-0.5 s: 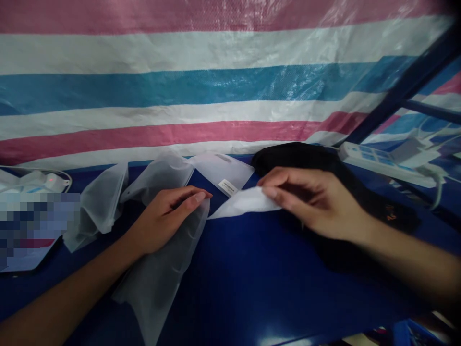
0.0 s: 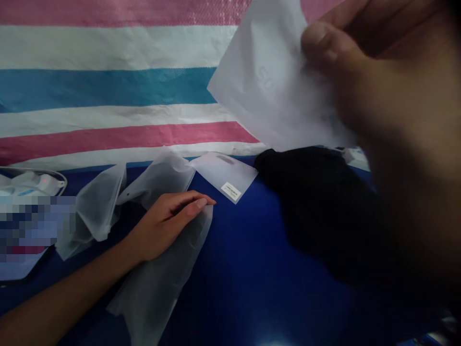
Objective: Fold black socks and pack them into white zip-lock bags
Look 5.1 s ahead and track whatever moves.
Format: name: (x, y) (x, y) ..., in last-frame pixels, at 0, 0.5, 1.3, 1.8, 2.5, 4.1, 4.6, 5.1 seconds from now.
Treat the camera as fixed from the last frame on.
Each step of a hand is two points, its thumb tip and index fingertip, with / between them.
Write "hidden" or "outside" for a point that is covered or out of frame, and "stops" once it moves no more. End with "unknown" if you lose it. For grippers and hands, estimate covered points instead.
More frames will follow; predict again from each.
white zip-lock bag with printed logo: (277, 82) (225, 172) (229, 171) (228, 182) (228, 186) stops
frosted zip-lock bag with warning text: (164, 274) (164, 274) (164, 274) (164, 274) (172, 286) (246, 226) (240, 233) (234, 221)
left hand: (207, 199)/(216, 205) (214, 205)/(223, 210) (232, 219)/(226, 201) (243, 258)/(239, 221) (235, 248)/(222, 258) (231, 295)/(252, 273) (216, 239)/(235, 247) (220, 233)/(232, 226)
right hand: (306, 30)/(297, 54) (215, 173)/(216, 168) (230, 186)/(232, 190) (217, 192)/(204, 185) (210, 196)/(206, 192) (259, 202)/(232, 189) (255, 219)/(241, 212) (268, 252)/(247, 237)

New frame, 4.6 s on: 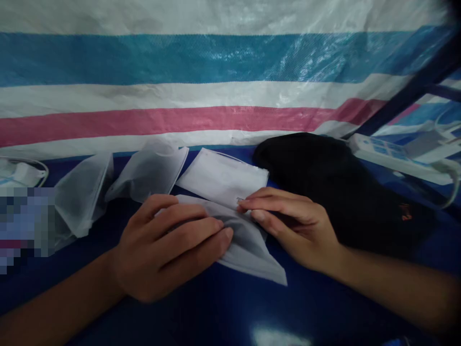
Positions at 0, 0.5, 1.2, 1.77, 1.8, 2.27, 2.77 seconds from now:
frosted zip-lock bag with warning text: (236, 238) (229, 227) (224, 203) (221, 204) (220, 204) (237, 290) (242, 297)
left hand: (208, 239)/(230, 247) (214, 231)/(227, 223) (193, 192)/(185, 168) (183, 186)/(175, 155) (183, 186)/(176, 155) (216, 216)/(209, 220) (237, 231)/(202, 251)
right hand: (254, 215)/(239, 207) (269, 254)/(245, 236) (277, 182)/(267, 186) (278, 179)/(272, 186) (277, 178)/(272, 187) (284, 203)/(250, 203) (237, 248)/(229, 229)

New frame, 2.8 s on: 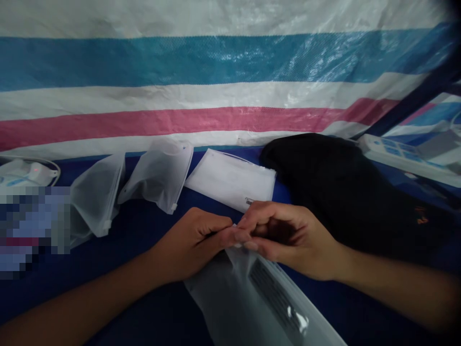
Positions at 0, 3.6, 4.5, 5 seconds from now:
frosted zip-lock bag with warning text: (256, 300) hidden (232, 176) (231, 175)
black sock with orange logo: hidden (318, 141) (310, 148) (297, 153)
right hand: (250, 250)/(242, 231) (330, 137)/(325, 131) (343, 132)/(327, 126) (325, 139)/(308, 131)

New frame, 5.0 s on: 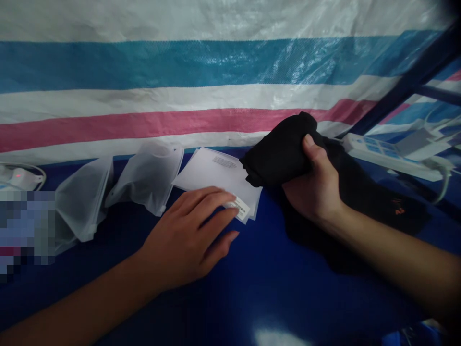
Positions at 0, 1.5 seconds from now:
black sock with orange logo: (279, 152) (225, 204)
left hand: (232, 237)/(237, 220) (221, 210)/(214, 182)
right hand: (303, 138)/(289, 131) (252, 210)/(247, 196)

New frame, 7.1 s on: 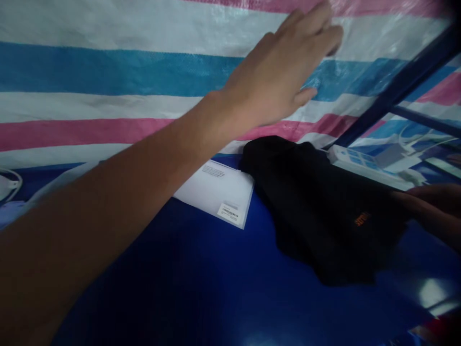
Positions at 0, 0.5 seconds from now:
left hand: (333, 57)/(303, 69) (194, 197)/(199, 179)

